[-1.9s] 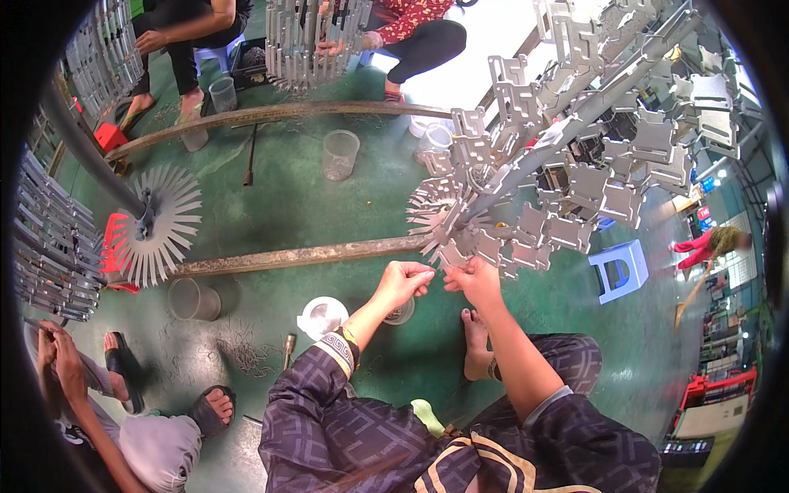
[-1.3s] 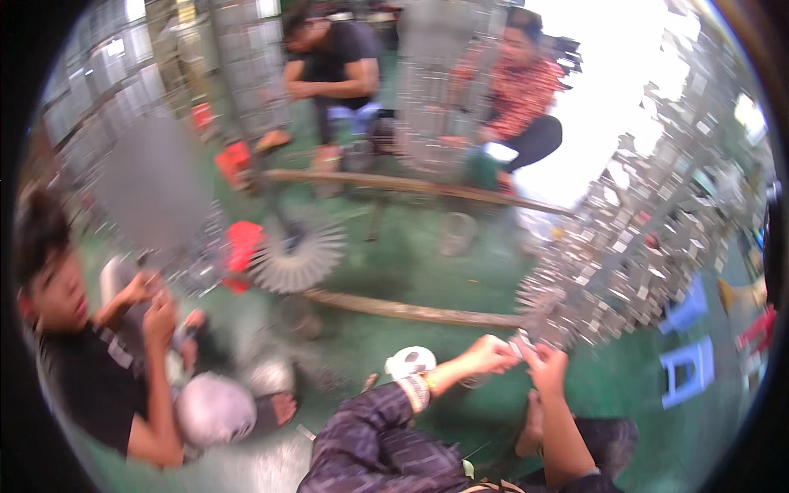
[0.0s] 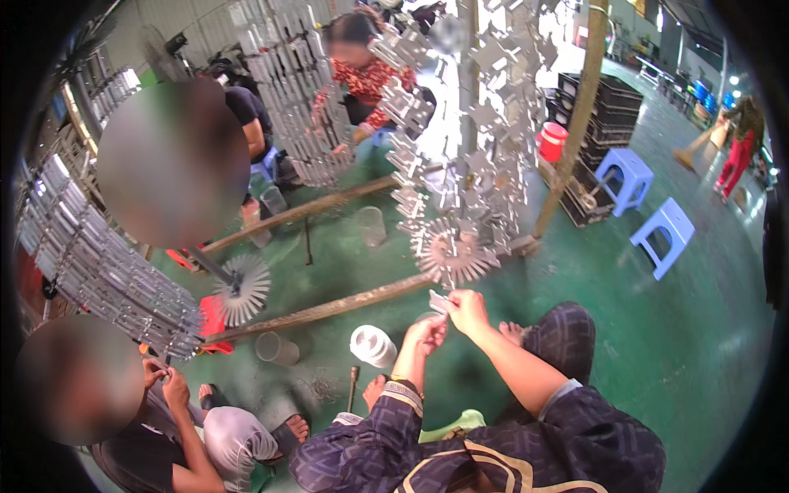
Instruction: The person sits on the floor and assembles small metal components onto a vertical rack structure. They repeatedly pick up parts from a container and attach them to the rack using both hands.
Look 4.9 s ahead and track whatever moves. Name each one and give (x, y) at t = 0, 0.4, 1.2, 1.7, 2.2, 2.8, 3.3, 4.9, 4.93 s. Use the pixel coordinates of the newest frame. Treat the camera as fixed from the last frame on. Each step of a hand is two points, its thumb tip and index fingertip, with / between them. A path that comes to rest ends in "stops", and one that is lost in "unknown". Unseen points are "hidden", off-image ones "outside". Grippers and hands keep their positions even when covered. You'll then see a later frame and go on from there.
flat notched metal plate: (440, 302) (455, 297) (474, 280) (462, 259) (459, 255) (465, 264) (461, 264) (459, 273) (459, 272)
small wire hook: hidden hidden hidden hidden hidden (432, 294) (457, 275) hidden hidden
left hand: (443, 316)/(442, 321) (444, 296)/(443, 290) (455, 294)/(455, 298) (433, 347)/(425, 342) (431, 328)/(428, 327) (439, 301)/(433, 300) (459, 281)/(454, 279) stops
right hand: (447, 304)/(451, 302) (459, 302)/(466, 302) (476, 293)/(474, 290) (461, 263)/(464, 257) (464, 262)/(467, 258) (472, 274)/(475, 269) (469, 281)/(471, 276) (466, 297)/(467, 289) (466, 297)/(467, 289)

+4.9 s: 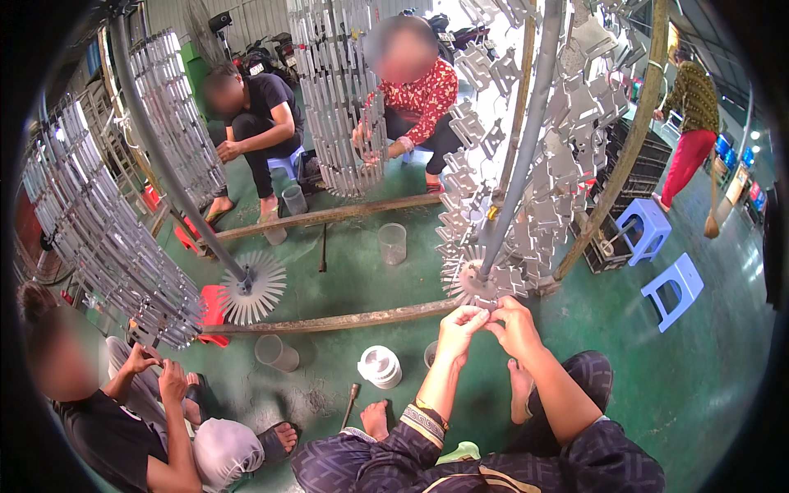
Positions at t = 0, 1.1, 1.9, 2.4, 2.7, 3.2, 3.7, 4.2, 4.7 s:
small wire hook: hidden (486, 316) hidden hidden hidden (473, 314) (465, 306) (473, 305) (478, 313)
left hand: (486, 314)/(483, 310) (486, 321)/(479, 321) (484, 317)/(477, 315) (484, 318)/(477, 313) (478, 318)/(471, 301) (472, 318)/(464, 308) (466, 318)/(463, 310) (471, 314)/(469, 308) (475, 317)/(473, 315)
right hand: (489, 329)/(491, 321) (497, 310)/(503, 305) (498, 306)/(506, 299) (486, 312)/(493, 303) (485, 313)/(488, 307) (487, 316)/(491, 310) (483, 301)/(488, 302) (486, 301)/(493, 302) (490, 302)/(498, 304)

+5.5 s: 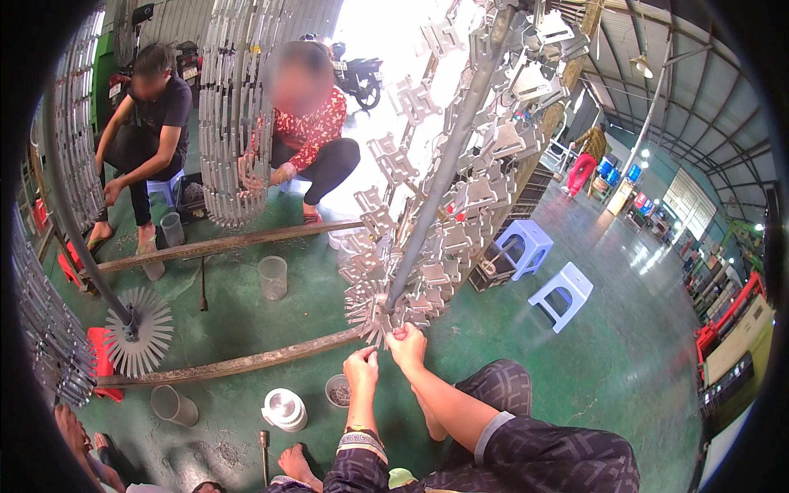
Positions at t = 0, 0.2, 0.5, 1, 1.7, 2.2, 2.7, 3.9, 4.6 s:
flat notched metal plate: (394, 329) (394, 329) (395, 327) (407, 326) (404, 325) (407, 326) (410, 325) (413, 325) (398, 330)
left hand: (374, 353)/(371, 348) (374, 355)/(372, 348) (378, 354)/(376, 346) (386, 357)/(382, 347) (387, 355)/(380, 344) (391, 369)/(384, 366) (227, 347)/(222, 342) (219, 464)/(220, 463) (211, 443)/(207, 446)
right hand: (389, 334)/(397, 335) (390, 334)/(398, 335) (390, 333)/(399, 334) (400, 332)/(407, 332) (401, 330)/(407, 329) (407, 325)/(414, 323) (408, 325)/(414, 324) (414, 319)/(420, 320) (399, 329)/(405, 330)

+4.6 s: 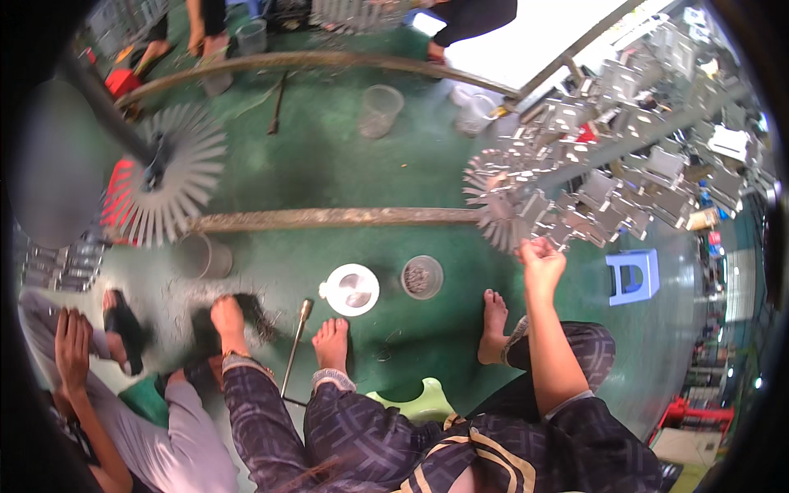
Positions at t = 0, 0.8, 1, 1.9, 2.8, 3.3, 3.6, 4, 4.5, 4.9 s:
flat notched metal plate: (528, 243) (530, 249) (531, 251) (517, 252) (523, 265) (530, 251) (521, 268) stops
small wire hook: hidden hidden (388, 320) hidden (564, 259) (551, 251) hidden hidden hidden hidden
left hand: (241, 295)/(234, 297) (323, 292)/(322, 287) (374, 325)/(378, 319) (552, 277)/(554, 275) (562, 260)/(558, 257) (544, 260)/(539, 256) (423, 320)/(420, 309) (391, 322)/(392, 319) (354, 330)/(348, 318) (270, 338)/(265, 326)
right hand: (528, 243)/(534, 246) (525, 250)/(531, 253) (526, 252)/(531, 254) (514, 267)/(521, 264) (524, 291)/(544, 272) (550, 274)/(556, 271) (556, 273)/(560, 271) (556, 272)/(561, 271) stops

